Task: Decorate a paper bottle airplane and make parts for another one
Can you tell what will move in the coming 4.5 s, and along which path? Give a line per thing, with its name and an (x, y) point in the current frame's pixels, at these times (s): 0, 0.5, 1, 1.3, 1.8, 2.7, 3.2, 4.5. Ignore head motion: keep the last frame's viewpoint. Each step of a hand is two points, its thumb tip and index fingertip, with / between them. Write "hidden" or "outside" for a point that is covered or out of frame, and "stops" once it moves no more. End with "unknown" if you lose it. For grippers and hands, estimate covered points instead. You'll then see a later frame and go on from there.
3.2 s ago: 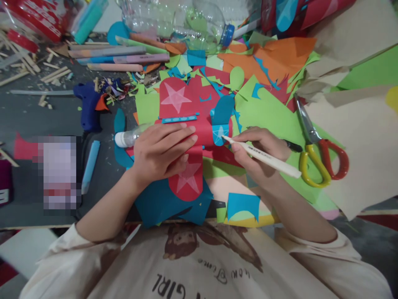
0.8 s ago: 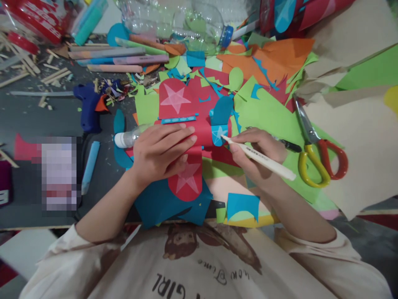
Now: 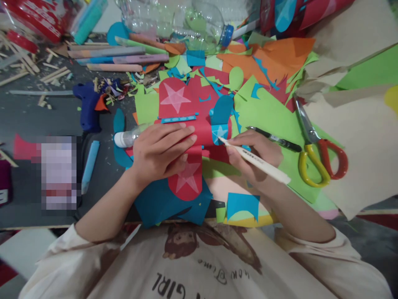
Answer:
white marker pen: (256, 160) (255, 160) (258, 159) (247, 156) (251, 155) (252, 157) (249, 156) (261, 161)
right hand: (225, 149)/(223, 152) (226, 148)/(225, 149) (230, 149)/(232, 147) (220, 149)/(220, 147) (223, 146)/(225, 146) (223, 148)/(224, 149) (222, 148)/(223, 145) (230, 146)/(233, 151)

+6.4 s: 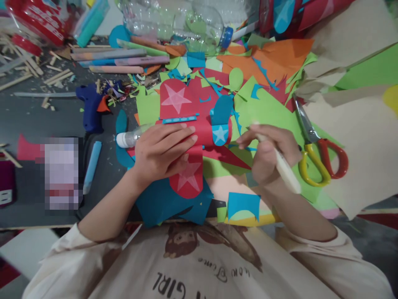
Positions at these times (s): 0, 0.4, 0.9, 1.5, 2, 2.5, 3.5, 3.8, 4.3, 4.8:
red paper bottle airplane with stars: (183, 135) (185, 136) (186, 136) outside hidden hidden hidden hidden hidden hidden
white marker pen: (279, 162) (251, 133) (249, 132) (353, 97) (262, 129) (240, 125) (225, 145) (143, 122) (127, 125) (127, 125)
large red paper sheet: (201, 97) (201, 97) (201, 97) (201, 97) (201, 97) (201, 97) (201, 97) (201, 97) (208, 105) (206, 110)
blue paper sheet: (168, 199) (168, 199) (168, 199) (168, 199) (168, 199) (168, 199) (168, 199) (168, 199) (165, 181) (184, 180)
left hand: (187, 156)/(200, 144) (188, 156)/(201, 144) (189, 159)/(201, 147) (187, 172)/(201, 148) (156, 129)/(162, 127) (148, 133)/(138, 136) (196, 152)/(196, 153) (129, 134)/(129, 135) (180, 177)/(181, 156) (182, 116)/(192, 116)
right hand: (257, 144)/(245, 135) (223, 139)/(235, 108) (221, 150)/(224, 113) (318, 81)/(326, 77) (252, 116)/(236, 116) (237, 120)/(222, 123) (219, 147)/(207, 148) (199, 161)/(197, 136) (211, 140)/(204, 124) (214, 150)/(203, 129)

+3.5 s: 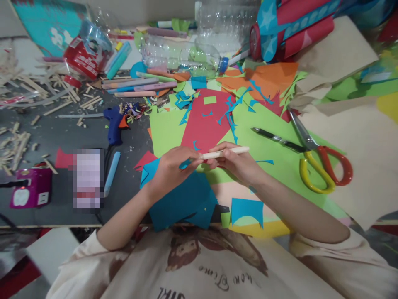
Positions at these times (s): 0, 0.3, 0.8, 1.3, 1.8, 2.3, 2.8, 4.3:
white marker pen: (224, 153) (156, 135) (143, 138) stops
large red paper sheet: (208, 125) (208, 125) (209, 120) (207, 124) (213, 128) (188, 144) (129, 123) (214, 152)
blue paper sheet: (174, 193) (174, 193) (174, 185) (190, 184) (190, 195) stops
left hand: (201, 160)/(200, 160) (144, 145)/(144, 146) (187, 183)/(187, 163) (188, 129)/(197, 128) (203, 160)/(210, 134) (149, 162)/(151, 136) (78, 161)/(71, 146) (203, 170)/(209, 161)
right hand: (219, 155)/(210, 156) (203, 168)/(202, 145) (214, 149)/(207, 134) (216, 157)/(207, 139) (201, 160)/(191, 126) (218, 130)/(212, 115) (240, 119)/(223, 113) (223, 48)/(221, 2)

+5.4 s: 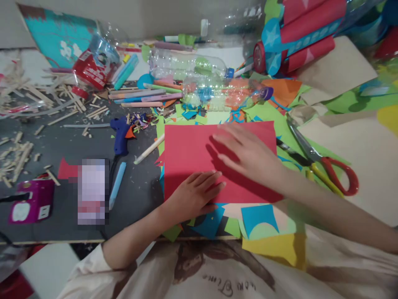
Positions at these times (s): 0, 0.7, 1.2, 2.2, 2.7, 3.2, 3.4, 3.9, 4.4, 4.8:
large red paper sheet: (220, 162) (220, 162) (222, 163) (222, 156) (221, 154) stops
left hand: (216, 206)/(223, 185) (197, 201)/(204, 187) (189, 206)/(192, 194) (184, 171)/(185, 156) (207, 185)/(206, 163) (206, 178)/(206, 159) (204, 175)/(206, 158) stops
right hand: (219, 152)/(209, 138) (243, 203)/(235, 190) (251, 202)/(242, 192) (230, 195)/(217, 184) (228, 184)/(218, 170) (225, 178)/(218, 164) (226, 175)/(218, 163) stops

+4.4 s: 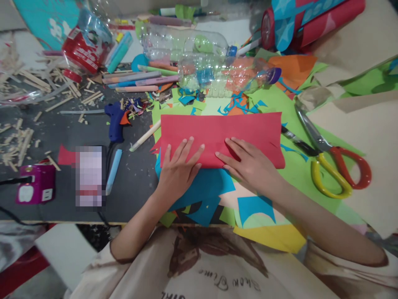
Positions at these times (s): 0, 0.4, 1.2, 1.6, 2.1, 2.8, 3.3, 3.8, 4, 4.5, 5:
right hand: (223, 164)/(215, 153) (224, 164)/(215, 152) (224, 163)/(215, 152) (223, 161)/(216, 151) (223, 160)/(218, 150) (223, 161)/(217, 151) (223, 161)/(217, 151) (223, 162)/(216, 153) (224, 162)/(216, 153) (224, 161)/(216, 152) (209, 178)/(200, 172)

